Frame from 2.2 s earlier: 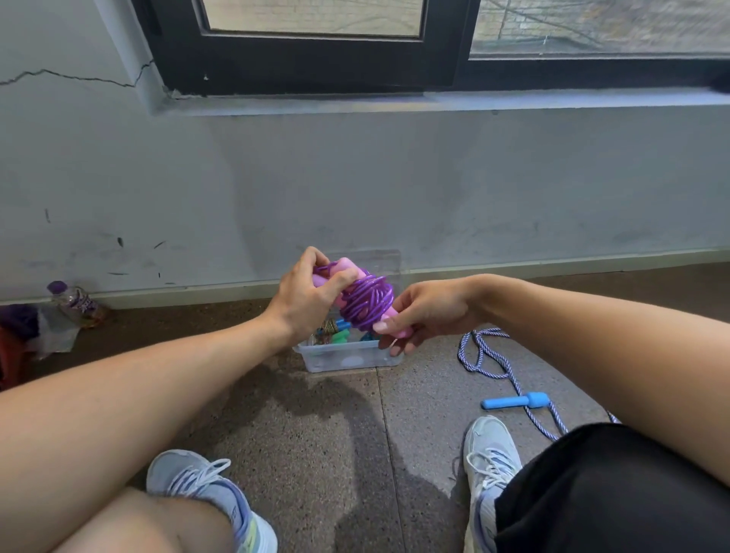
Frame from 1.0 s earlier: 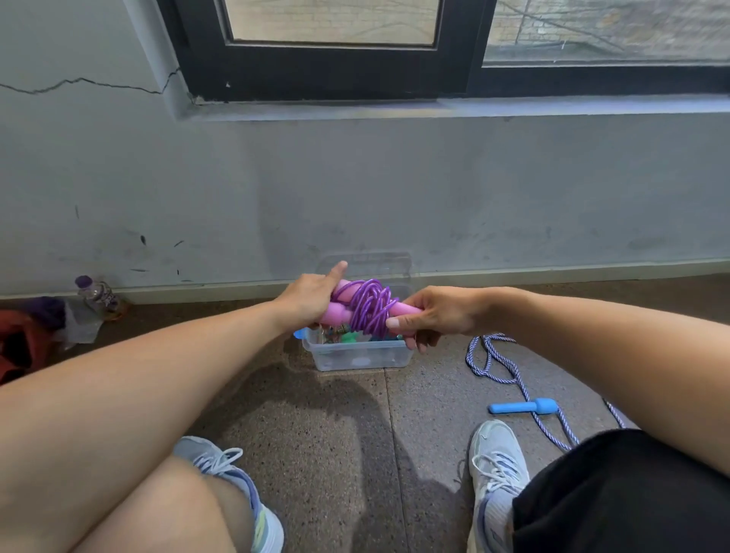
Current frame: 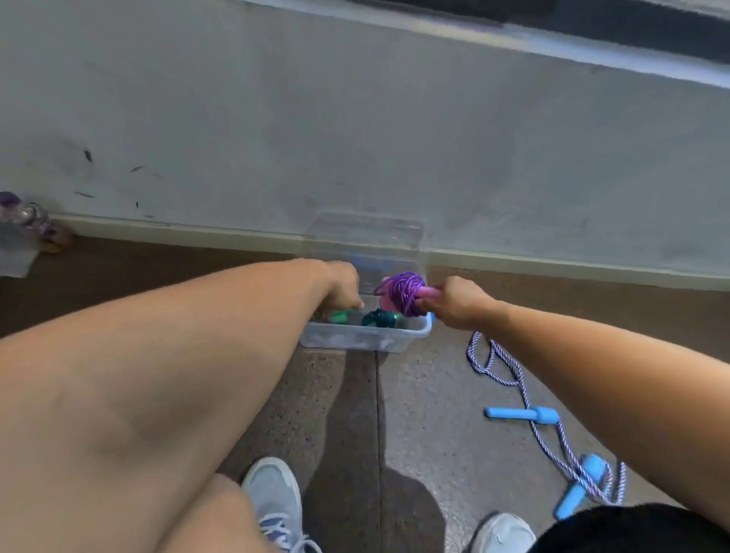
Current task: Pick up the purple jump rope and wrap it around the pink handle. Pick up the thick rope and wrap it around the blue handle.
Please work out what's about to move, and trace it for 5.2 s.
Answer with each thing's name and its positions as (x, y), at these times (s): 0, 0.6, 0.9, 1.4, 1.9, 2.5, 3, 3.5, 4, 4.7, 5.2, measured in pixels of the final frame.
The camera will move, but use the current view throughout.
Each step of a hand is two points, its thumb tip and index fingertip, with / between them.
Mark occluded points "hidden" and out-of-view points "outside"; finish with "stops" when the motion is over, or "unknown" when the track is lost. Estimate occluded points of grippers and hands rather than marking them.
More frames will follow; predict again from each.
purple jump rope with pink handles: (404, 293) (366, 306) stops
thick striped jump rope with blue handles: (530, 413) (530, 413) (530, 413) (530, 413) (530, 413) (538, 416) (523, 403) (515, 348) (492, 266) (441, 262) (432, 257)
left hand: (363, 303)/(346, 302) (335, 303)/(322, 298) (344, 303)/(331, 301) (453, 321)/(441, 313) (546, 385)/(533, 373) (523, 413)/(522, 404) (510, 405)/(507, 390) (506, 364)/(504, 350) (462, 300)/(456, 274) (416, 299)/(408, 293) (402, 312)/(405, 309)
right hand: (420, 300)/(438, 315) (397, 291)/(400, 291) (406, 288)/(405, 298) (505, 317)/(497, 318) (590, 398)/(584, 395) (575, 459)/(587, 466) (528, 425)/(538, 427) (548, 337)/(536, 336) (527, 207)/(534, 206) (487, 226)/(445, 255) (492, 245)/(472, 232)

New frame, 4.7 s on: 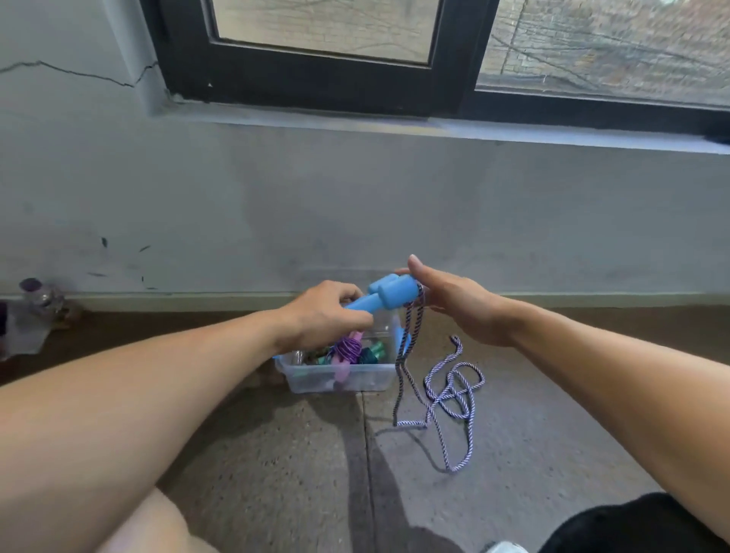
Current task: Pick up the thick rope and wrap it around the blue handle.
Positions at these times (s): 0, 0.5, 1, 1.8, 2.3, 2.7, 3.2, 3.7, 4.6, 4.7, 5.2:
thick striped jump rope with blue handles: (391, 295) (386, 292) (361, 238) (422, 336) (382, 275) (391, 290) (388, 303) (390, 301) (376, 311) (389, 311) (367, 250)
left hand: (365, 322)/(363, 320) (361, 337)/(364, 334) (370, 280)/(369, 285) (420, 313)/(387, 328) (360, 257)/(327, 291) (379, 275)/(343, 296) (375, 289)/(352, 313) (369, 271)/(342, 287) (362, 272)/(337, 302) (376, 273)/(345, 302) (336, 255)/(345, 262)
right hand: (408, 262)/(390, 288) (426, 278)/(410, 269) (450, 275)/(439, 268) (415, 302)/(414, 296) (404, 308)/(420, 329) (396, 264)/(415, 280) (397, 252)/(427, 292) (390, 255)/(391, 303) (385, 291)/(393, 286) (397, 293)/(396, 292) (389, 279)/(375, 288)

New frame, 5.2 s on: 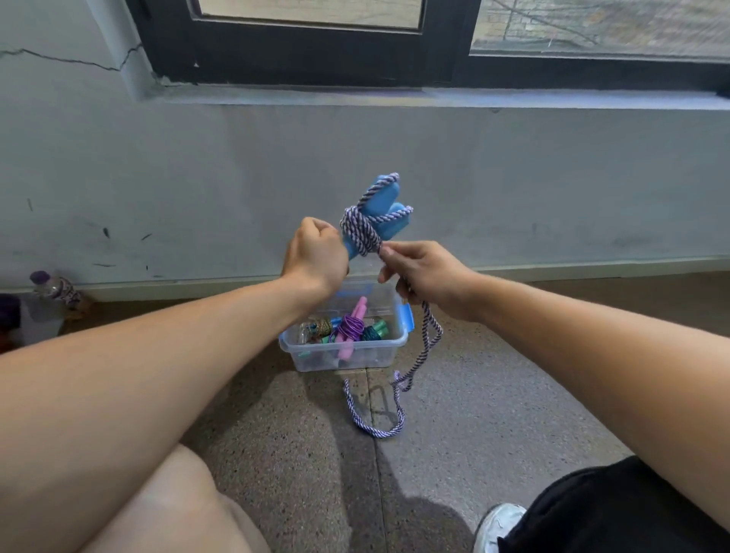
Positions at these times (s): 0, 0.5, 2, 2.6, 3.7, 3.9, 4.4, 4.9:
thick striped jump rope with blue handles: (364, 227) (357, 270) (354, 291) (393, 267) (359, 281) (361, 272) (344, 282) (366, 233)
left hand: (329, 231)/(338, 238) (318, 258)/(320, 249) (339, 274)/(332, 267) (380, 212)/(397, 229) (362, 238)/(359, 295) (348, 224)/(340, 280) (322, 223)/(336, 247) (315, 212)/(320, 203)
right hand: (383, 252)/(370, 262) (350, 312)/(369, 322) (344, 297)/(353, 293) (410, 259)/(403, 253) (366, 243)/(391, 252) (373, 232)/(396, 244) (366, 247)/(388, 255) (380, 256)/(377, 272)

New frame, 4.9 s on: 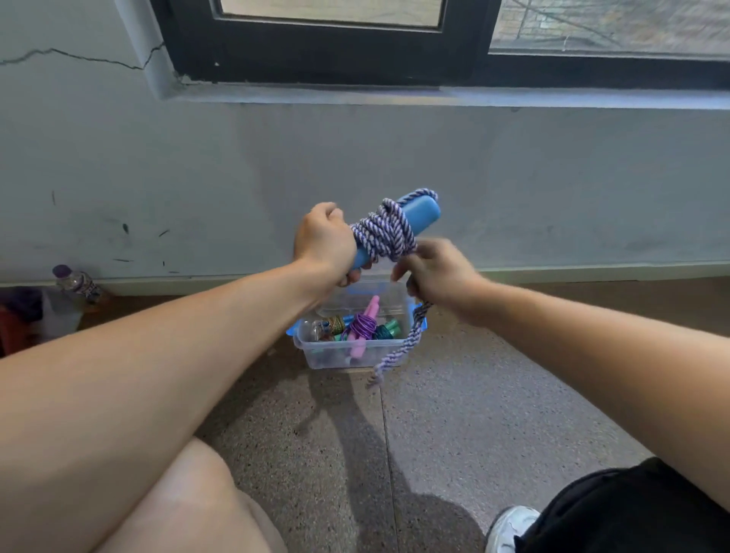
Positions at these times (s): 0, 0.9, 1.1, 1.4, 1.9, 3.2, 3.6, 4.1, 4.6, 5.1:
thick striped jump rope with blue handles: (386, 231) (387, 304) (399, 298) (400, 282) (368, 223) (394, 277) (401, 280) (396, 276) (380, 263) (372, 268)
left hand: (336, 211)/(339, 201) (384, 245)/(388, 201) (404, 218)/(404, 188) (425, 241)/(406, 215) (344, 193)/(350, 212) (390, 256)/(372, 207) (391, 265)/(388, 226) (388, 258)/(378, 242) (374, 244)/(365, 226) (387, 221)/(357, 230)
right hand: (399, 255)/(396, 271) (380, 293)/(390, 279) (401, 267)/(401, 264) (409, 254)/(397, 252) (412, 237)/(389, 232) (392, 231)/(387, 247) (396, 227)/(400, 244) (387, 229)/(395, 233) (390, 208)/(367, 216) (373, 279)/(368, 267)

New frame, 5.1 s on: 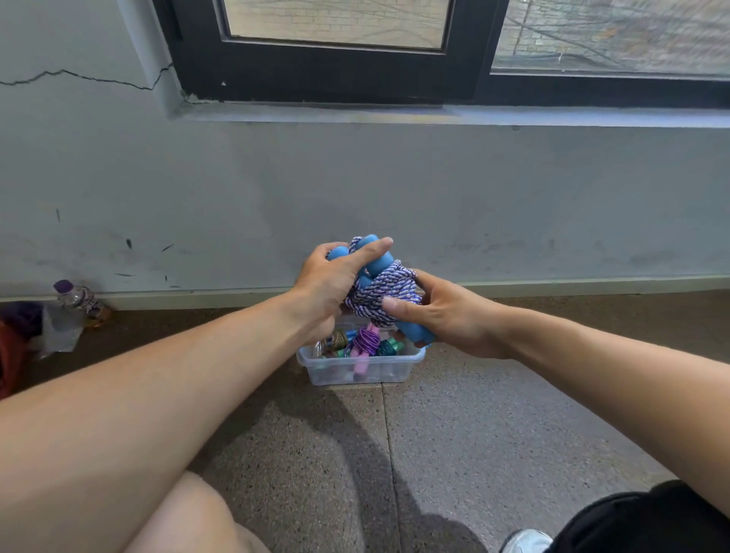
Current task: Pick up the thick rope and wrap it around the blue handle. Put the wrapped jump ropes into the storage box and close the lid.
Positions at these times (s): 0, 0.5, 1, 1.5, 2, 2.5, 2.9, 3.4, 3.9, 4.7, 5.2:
thick striped jump rope with blue handles: (381, 290) (377, 298) (373, 294) (380, 316) (369, 298) (373, 311) (374, 290) (371, 302) (371, 350) stops
clear box lid with blue handle: (368, 288) (368, 288) (368, 288) (368, 288) (368, 288) (368, 288) (368, 288) (368, 288) (343, 267) (339, 266) (347, 304)
left hand: (397, 243)/(364, 250) (382, 242)/(355, 254) (379, 245)/(353, 239) (365, 288)/(363, 297) (351, 247)/(341, 295) (324, 261)/(308, 299) (340, 301)/(316, 290) (328, 303)/(319, 286) (332, 330)/(312, 294) (308, 330)/(287, 302) (282, 355)/(277, 316)
right hand: (383, 301)/(376, 287) (381, 342)/(385, 341) (383, 346)/(387, 339) (401, 337)/(399, 330) (401, 291)/(394, 296) (395, 301)/(396, 292) (386, 281)/(388, 270) (378, 289)/(385, 280) (392, 287)/(387, 278) (385, 274)/(381, 267) (379, 349)/(379, 334)

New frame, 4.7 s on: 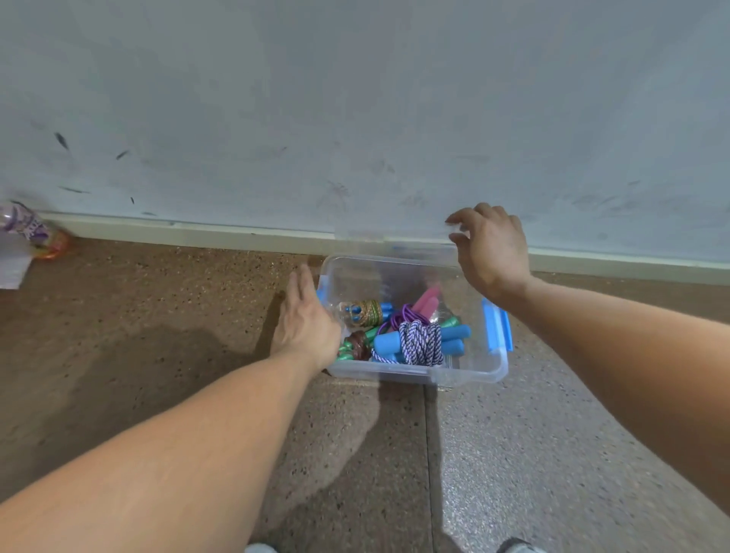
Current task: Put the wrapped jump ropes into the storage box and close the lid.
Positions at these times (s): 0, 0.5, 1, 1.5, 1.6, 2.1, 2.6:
clear storage box with blue latches: (411, 326) (411, 326) (411, 326) (403, 347) (403, 347) (396, 308) (396, 308)
clear box lid with blue handle: (399, 228) (412, 316) (409, 327) (409, 327) (408, 326) (399, 281) (397, 280)
left hand: (327, 309)/(299, 263) (285, 348)/(282, 285) (318, 333)/(284, 309) (315, 333)/(316, 322) (314, 335)/(311, 316) (315, 296)/(312, 285) (309, 267)/(278, 266)
right hand: (457, 234)/(451, 222) (440, 364)/(441, 338) (495, 333)/(521, 338) (498, 335)/(507, 343) (499, 335)/(508, 343) (484, 288)/(491, 296) (484, 289)/(497, 294)

